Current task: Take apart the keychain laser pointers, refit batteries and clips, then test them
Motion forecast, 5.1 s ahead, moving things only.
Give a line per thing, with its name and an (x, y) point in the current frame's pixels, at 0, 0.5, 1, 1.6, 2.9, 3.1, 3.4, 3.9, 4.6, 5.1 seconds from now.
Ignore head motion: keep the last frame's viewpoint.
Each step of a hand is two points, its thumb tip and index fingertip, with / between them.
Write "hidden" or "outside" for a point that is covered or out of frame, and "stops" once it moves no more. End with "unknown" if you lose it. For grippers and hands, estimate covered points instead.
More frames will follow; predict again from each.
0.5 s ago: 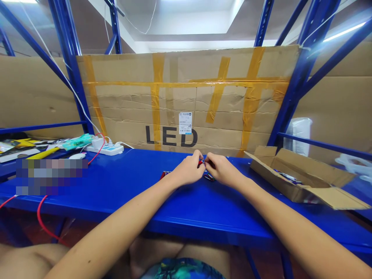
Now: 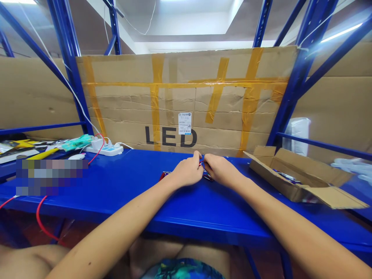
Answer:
red keychain laser pointer: (202, 163) (201, 161) (200, 158) (204, 159) (205, 156) stops
left hand: (200, 165)/(201, 161) (199, 163)/(199, 163) (197, 159)/(200, 157) (189, 142)/(191, 143) (181, 137)/(194, 145) stops
right hand: (206, 164)/(205, 166) (205, 163)/(205, 167) (209, 161)/(205, 157) (207, 161)/(202, 161) (207, 159)/(201, 157) stops

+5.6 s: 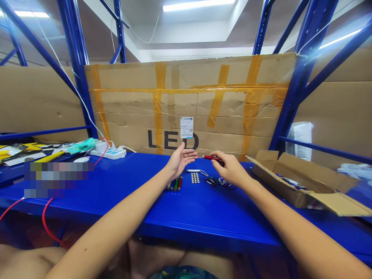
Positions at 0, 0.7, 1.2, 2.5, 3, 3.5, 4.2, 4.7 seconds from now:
red keychain laser pointer: (211, 158) (211, 158) (211, 157) (195, 168) stops
left hand: (183, 142)/(196, 150) (184, 142)/(196, 150) (185, 141)/(196, 151) (189, 167)/(191, 166) (190, 167)/(192, 167) (192, 171)/(195, 169) stops
right hand: (213, 160)/(207, 158) (214, 160)/(208, 158) (213, 159)/(207, 158) (203, 168)/(202, 170) (203, 173)/(203, 173) (203, 173)/(204, 173) (206, 172)/(205, 173) (202, 171)/(198, 165)

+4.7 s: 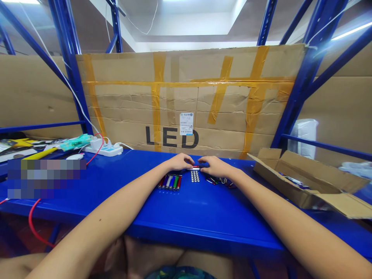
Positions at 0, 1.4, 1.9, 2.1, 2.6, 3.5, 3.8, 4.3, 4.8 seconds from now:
red keychain laser pointer: (179, 182) (179, 183) (191, 190) (205, 194) (215, 171) (211, 167) (205, 169) (205, 167) (206, 165)
left hand: (192, 168)/(196, 166) (182, 175)/(181, 175) (187, 170)/(186, 170) (190, 176)/(194, 178) (192, 180)/(193, 180) (187, 173)/(190, 175) (188, 180)/(191, 182) (196, 167)/(197, 167) (199, 165)/(203, 166)
right hand: (202, 169)/(197, 163) (184, 182)/(178, 183) (192, 199)/(196, 199) (213, 199)/(212, 199) (217, 179)/(220, 178) (213, 172)/(208, 166) (206, 174)/(203, 173) (207, 170)/(204, 171) (208, 169)/(205, 169)

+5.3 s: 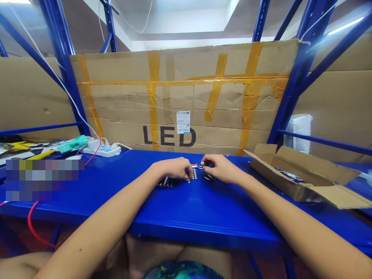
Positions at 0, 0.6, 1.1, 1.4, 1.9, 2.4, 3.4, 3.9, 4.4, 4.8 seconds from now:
silver button battery: (188, 181) (188, 177) (200, 162) (201, 161) hidden hidden hidden hidden hidden hidden
left hand: (187, 180)/(191, 181) (186, 180)/(187, 180) (197, 164)/(200, 165) (200, 163)/(204, 164) (189, 175)/(193, 177) (185, 180)/(188, 180) (178, 170)/(180, 172) (198, 159)/(198, 159) (202, 159)/(201, 161) (202, 160)/(202, 161)
right hand: (206, 168)/(203, 168) (206, 169)/(202, 170) (205, 169)/(203, 170) (203, 167)/(202, 168) (206, 166)/(202, 165) (204, 171)/(202, 173) (202, 167)/(198, 168) (204, 160)/(198, 158) (205, 159)/(205, 161) (203, 162)/(204, 159)

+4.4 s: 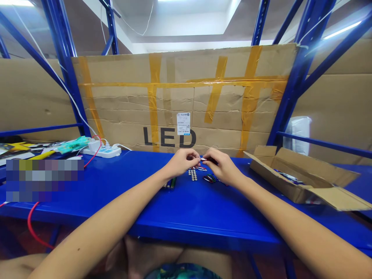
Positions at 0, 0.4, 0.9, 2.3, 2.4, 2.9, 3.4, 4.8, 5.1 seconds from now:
red keychain laser pointer: (205, 160) (208, 161) (204, 160) (204, 167) (204, 167) (206, 167) (198, 150) (199, 159) (200, 157)
end cap with keychain clip: hidden hidden hidden hidden hidden hidden (212, 170) (206, 161) (207, 158)
left hand: (202, 160)/(201, 162) (202, 161)/(202, 162) (202, 161)/(202, 163) (203, 166)/(205, 160) (204, 167)/(205, 161) (205, 167)/(209, 162) (191, 147)/(192, 146) (201, 160)/(203, 162) (199, 161)/(204, 153)
right hand: (205, 160)/(205, 163) (204, 163)/(204, 161) (204, 160)/(205, 164) (205, 165)/(211, 170) (205, 166)/(211, 170) (208, 170)/(209, 170) (209, 164)/(211, 169) (203, 158)/(206, 161) (207, 157)/(207, 161)

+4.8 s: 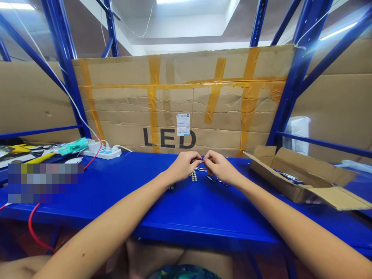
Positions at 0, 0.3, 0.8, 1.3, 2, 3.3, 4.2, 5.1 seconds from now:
red keychain laser pointer: (199, 160) (200, 158) (201, 161) (198, 161) (198, 157) (201, 160) (206, 157) (209, 156)
left hand: (201, 161)/(203, 163) (199, 161)/(204, 154) (203, 164)/(203, 159) (200, 161)/(201, 159) (195, 156)/(197, 157) (194, 145)/(197, 154) (177, 136)/(191, 145) (178, 137)/(192, 146)
right hand: (203, 159)/(206, 162) (207, 158)/(207, 161) (207, 159)/(206, 163) (206, 161)/(204, 164) (212, 157)/(210, 160) (204, 160)/(205, 167) (206, 156)/(203, 162) (209, 157)/(202, 159)

